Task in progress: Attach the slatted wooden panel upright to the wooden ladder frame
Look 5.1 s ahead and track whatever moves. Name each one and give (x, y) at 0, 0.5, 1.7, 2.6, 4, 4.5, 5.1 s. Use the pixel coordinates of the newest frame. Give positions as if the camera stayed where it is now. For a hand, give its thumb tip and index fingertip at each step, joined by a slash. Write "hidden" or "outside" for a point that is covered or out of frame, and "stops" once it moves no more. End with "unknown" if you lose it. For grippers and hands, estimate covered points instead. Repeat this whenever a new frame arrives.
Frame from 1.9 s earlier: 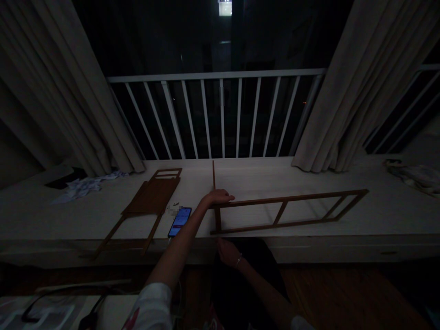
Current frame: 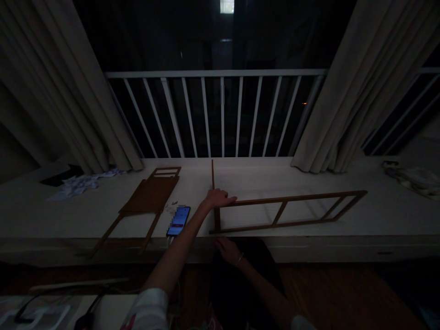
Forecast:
left hand: (236, 199)/(226, 200) (235, 199)/(226, 201) (235, 199)/(225, 200) (236, 199)/(226, 201) (237, 209)/(225, 207) stops

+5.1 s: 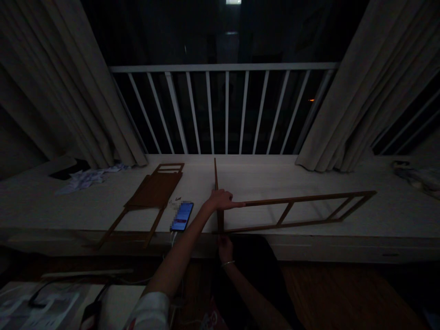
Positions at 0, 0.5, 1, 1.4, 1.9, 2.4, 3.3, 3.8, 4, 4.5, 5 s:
right hand: (219, 238)/(218, 239) (220, 239)/(219, 238) (220, 236)/(218, 238) (219, 237)/(219, 239) (218, 238)/(218, 239) (219, 238)/(218, 239) (218, 239)/(217, 239) (220, 239)/(219, 236) (221, 241)/(220, 240) (220, 251)/(217, 251) (221, 246)/(216, 247)

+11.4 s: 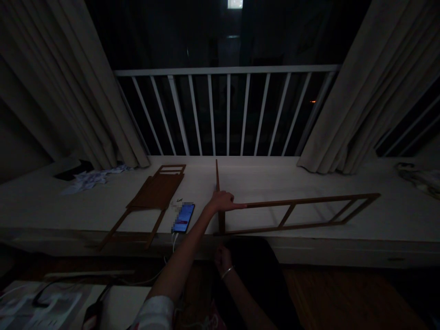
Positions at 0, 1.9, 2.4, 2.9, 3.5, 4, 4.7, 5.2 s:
small metal hex key: hidden hidden hidden (220, 245) (219, 247) (212, 262) hidden hidden
left hand: (243, 207)/(231, 206) (244, 206)/(231, 206) (244, 206)/(231, 206) (245, 206)/(232, 206) (244, 206)/(232, 205) (242, 204)/(232, 205) (232, 192)/(233, 198) (229, 188)/(232, 187)

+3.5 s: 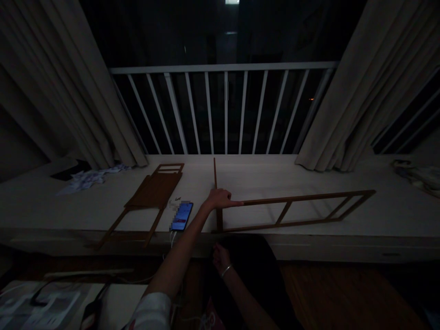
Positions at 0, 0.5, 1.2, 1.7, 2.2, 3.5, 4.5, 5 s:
small metal hex key: (217, 245) (209, 259) hidden hidden hidden hidden (218, 198) (217, 196)
left hand: (241, 204)/(228, 203) (239, 202)/(228, 203) (229, 190)/(229, 196) (225, 187)/(229, 185) (217, 177)/(223, 179) (219, 180)/(225, 180) (171, 207)/(172, 205) (174, 206)/(175, 205)
right hand: (217, 242)/(215, 248) (212, 265)/(208, 269) (257, 276)/(252, 275) (260, 248)/(255, 249) (225, 194)/(222, 198) (217, 205)/(214, 205) (218, 198)/(214, 199) (217, 196)/(214, 196)

